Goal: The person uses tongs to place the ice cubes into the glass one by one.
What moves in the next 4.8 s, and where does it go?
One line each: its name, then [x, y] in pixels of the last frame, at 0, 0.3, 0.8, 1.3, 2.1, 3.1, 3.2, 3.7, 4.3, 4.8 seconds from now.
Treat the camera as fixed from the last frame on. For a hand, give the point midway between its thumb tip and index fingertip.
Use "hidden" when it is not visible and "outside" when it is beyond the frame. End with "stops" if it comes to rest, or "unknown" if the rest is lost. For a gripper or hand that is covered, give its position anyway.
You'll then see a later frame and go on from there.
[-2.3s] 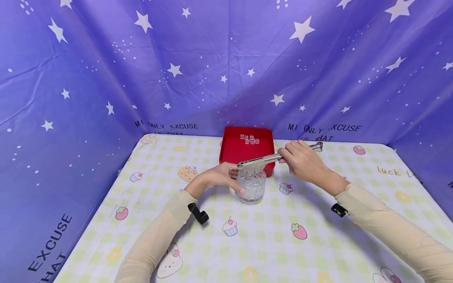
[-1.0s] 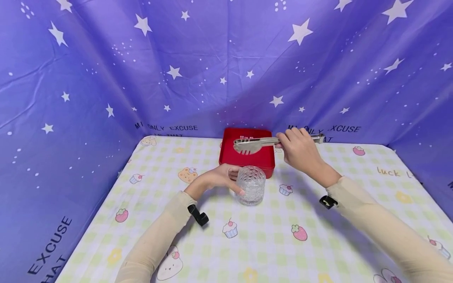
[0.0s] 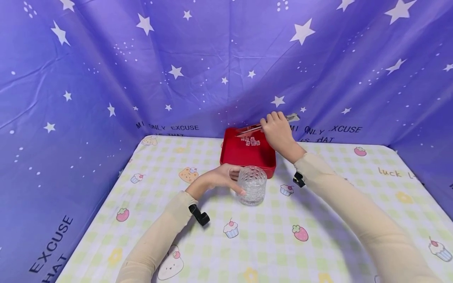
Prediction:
metal tongs: [266, 127] [262, 127] [260, 127] [261, 127] [258, 130] [258, 134] [259, 134] [266, 128] [277, 122] [286, 123]
clear ice cube: [243, 139] [243, 139] [243, 139] [243, 139] hidden hidden hidden [240, 134] [246, 126] [251, 127]
right hand: [270, 124] [268, 124] [265, 125] [267, 125] [263, 129] [265, 135] [266, 135] [271, 124] [283, 119] [294, 121]

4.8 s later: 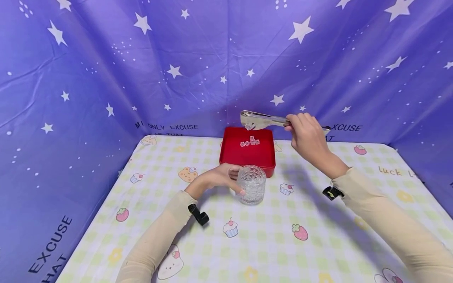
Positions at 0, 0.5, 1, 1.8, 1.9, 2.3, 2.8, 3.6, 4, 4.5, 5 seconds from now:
metal tongs: [285, 123] [284, 138] [280, 152] [280, 154] [280, 149] [280, 131] [269, 128] [261, 132] [259, 134] [261, 136] [263, 137]
clear ice cube: [250, 127] [250, 148] [249, 165] hidden hidden hidden hidden hidden hidden hidden hidden
right hand: [294, 121] [291, 135] [287, 152] [286, 153] [286, 148] [286, 129] [274, 127] [266, 131] [264, 132] [267, 136] [268, 137]

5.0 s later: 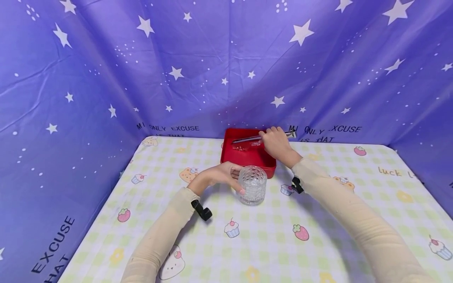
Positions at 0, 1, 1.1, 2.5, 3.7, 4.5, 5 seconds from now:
metal tongs: [263, 138] [271, 127] [274, 126] [285, 151] [279, 160] [280, 156] [278, 132]
clear ice cube: [243, 145] [243, 132] [246, 130] [254, 165] hidden hidden hidden
right hand: [269, 138] [278, 127] [280, 126] [292, 152] [287, 160] [287, 155] [285, 131]

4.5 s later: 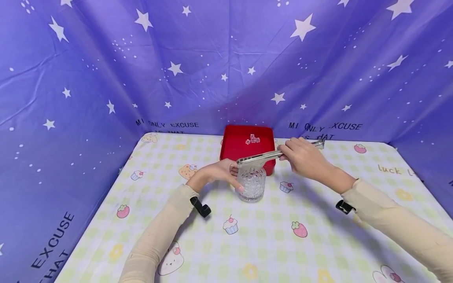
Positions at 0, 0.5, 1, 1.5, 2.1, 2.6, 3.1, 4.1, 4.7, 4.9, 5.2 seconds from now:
metal tongs: [280, 154] [278, 129] [273, 128] [271, 129] [268, 130] [266, 133] [266, 135] [268, 135] [275, 127] [280, 130] [282, 139]
right hand: [286, 153] [285, 128] [280, 128] [277, 130] [272, 131] [271, 133] [270, 136] [274, 135] [281, 127] [285, 131] [289, 139]

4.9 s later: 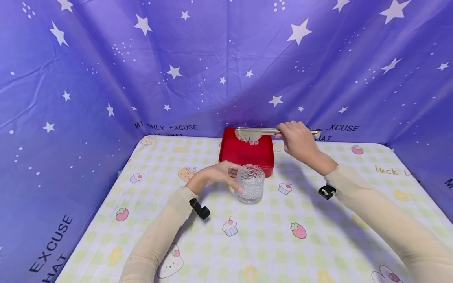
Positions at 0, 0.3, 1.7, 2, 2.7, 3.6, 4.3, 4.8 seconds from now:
metal tongs: [277, 132] [280, 140] [279, 158] [278, 159] [278, 159] [280, 132] [277, 131] [274, 133]
clear ice cube: [247, 140] [250, 150] hidden hidden hidden hidden hidden hidden
right hand: [283, 132] [287, 140] [286, 159] [285, 160] [285, 159] [286, 131] [285, 131] [281, 134]

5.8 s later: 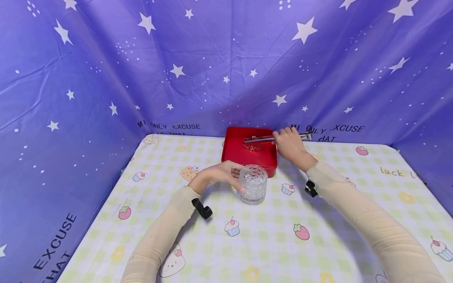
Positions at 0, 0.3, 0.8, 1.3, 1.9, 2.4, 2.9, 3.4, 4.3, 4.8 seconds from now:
metal tongs: [277, 138] [277, 139] [277, 136] [281, 132] [290, 132] [289, 144] [282, 154] [280, 158] [280, 160] [284, 138]
clear ice cube: [253, 146] [253, 147] [253, 143] [252, 137] [257, 139] [255, 156] hidden hidden hidden hidden
right hand: [282, 138] [282, 139] [284, 137] [287, 132] [297, 133] [295, 144] [289, 154] [288, 159] [287, 161] [290, 136]

